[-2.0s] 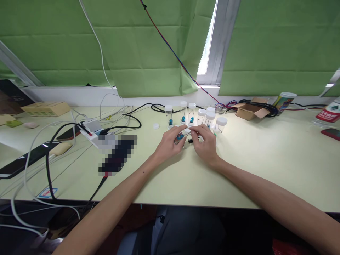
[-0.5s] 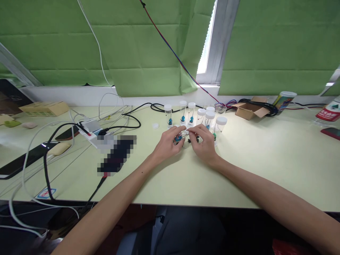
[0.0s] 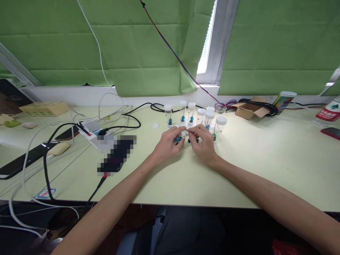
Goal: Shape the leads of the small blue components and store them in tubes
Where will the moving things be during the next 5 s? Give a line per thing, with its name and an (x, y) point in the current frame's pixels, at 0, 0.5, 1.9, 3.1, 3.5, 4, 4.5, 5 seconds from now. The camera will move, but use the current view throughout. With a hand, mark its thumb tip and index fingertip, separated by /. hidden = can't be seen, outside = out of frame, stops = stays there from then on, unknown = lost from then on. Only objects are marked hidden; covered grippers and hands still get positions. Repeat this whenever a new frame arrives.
right hand: (192, 133)/(186, 133) (191, 133)/(186, 133) (195, 127)/(193, 128) (193, 131)/(192, 130) stops

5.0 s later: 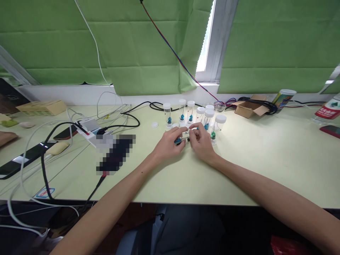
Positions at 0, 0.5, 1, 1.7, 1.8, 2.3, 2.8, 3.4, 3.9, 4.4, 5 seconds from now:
right hand: (191, 131)/(190, 130) (190, 131)/(190, 131) (190, 131)/(190, 130) (190, 131)/(190, 130) (190, 131)/(190, 130) (190, 131)/(186, 129) (191, 128)/(186, 130) (188, 129)/(184, 134) (189, 127)/(187, 137) (190, 126)/(186, 131) (189, 127)/(187, 133)

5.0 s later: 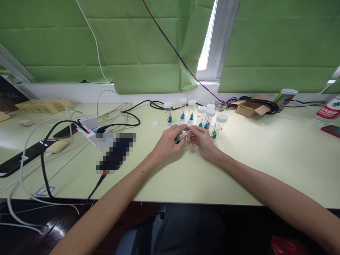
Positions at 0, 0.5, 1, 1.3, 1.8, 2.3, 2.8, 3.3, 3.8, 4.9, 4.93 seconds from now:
right hand: (190, 126)/(188, 132) (188, 128)/(187, 134) (189, 128)/(187, 133) (189, 128)/(187, 133) (188, 128)/(187, 134) (188, 129)/(187, 136) (187, 129)/(187, 136) (188, 129)/(188, 137) (189, 128)/(188, 135) (188, 127)/(192, 140) (188, 127)/(192, 139)

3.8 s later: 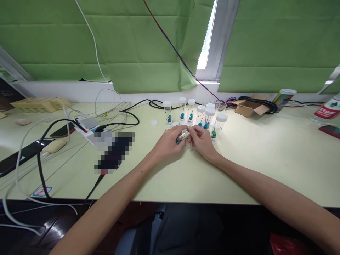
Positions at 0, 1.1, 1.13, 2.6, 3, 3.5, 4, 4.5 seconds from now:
right hand: (189, 127)/(188, 135) (188, 127)/(192, 139) (188, 127)/(192, 139) (187, 128)/(191, 139) (189, 128)/(192, 138) (189, 128)/(193, 138) (189, 129)/(194, 139) (190, 129)/(197, 138)

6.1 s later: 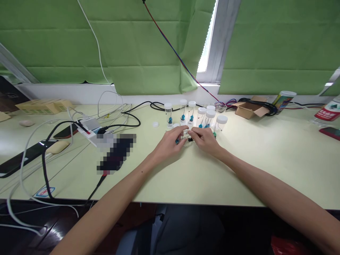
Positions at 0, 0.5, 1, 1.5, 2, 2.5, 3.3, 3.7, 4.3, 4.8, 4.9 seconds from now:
bunch of small blue components with wire leads: (177, 140) (176, 140) (176, 142) (176, 140) (183, 139) (186, 139) (184, 141) stops
white tube cap: (156, 124) (156, 124) (156, 124) (156, 124) (156, 124) (156, 124) (158, 127) (160, 124) (167, 126) stops
left hand: (185, 139)/(189, 129) (185, 138)/(189, 128) (184, 139)/(189, 130) (184, 137)/(187, 128) (183, 129)/(176, 122) (159, 125)/(160, 121) (160, 130)/(161, 127) (158, 122)/(163, 121) (168, 121)/(170, 121) (171, 119)/(173, 124) (170, 118)/(175, 125)
right hand: (189, 131)/(199, 138) (190, 127)/(192, 139) (187, 131)/(192, 140) (188, 128)/(193, 140) (179, 142)/(179, 133) (181, 140)/(183, 131) (180, 143)/(181, 135) (180, 144)/(180, 135) stops

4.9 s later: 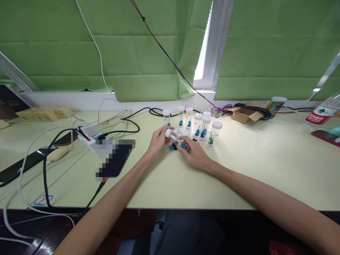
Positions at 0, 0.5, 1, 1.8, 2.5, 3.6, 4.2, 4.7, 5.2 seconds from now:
clear plastic tube: (179, 142) (179, 143) (179, 144) (179, 144) (180, 145) (180, 145) (182, 141) (174, 132) (152, 131)
bunch of small blue components with wire leads: (184, 147) (184, 147) (184, 147) (184, 147) (185, 148) (185, 148) (186, 145) (179, 134) (167, 131)
white tube cap: (168, 133) (167, 134) (167, 134) (167, 136) (169, 137) (169, 137) (172, 131) (161, 122) (150, 119)
left hand: (169, 124)/(174, 130) (171, 125)/(176, 133) (176, 131)/(174, 136) (172, 130)/(171, 139) (179, 136)/(173, 140) (178, 135)/(174, 140) (181, 133)/(177, 132) (175, 128)/(164, 119) (160, 125)/(149, 117)
right hand: (179, 147)/(177, 141) (178, 148)/(176, 139) (178, 149)/(177, 141) (178, 147)/(178, 142) (178, 151)/(179, 145) (178, 152)/(179, 146) (180, 147)/(181, 141) (181, 144)/(184, 135) (184, 144)/(184, 139)

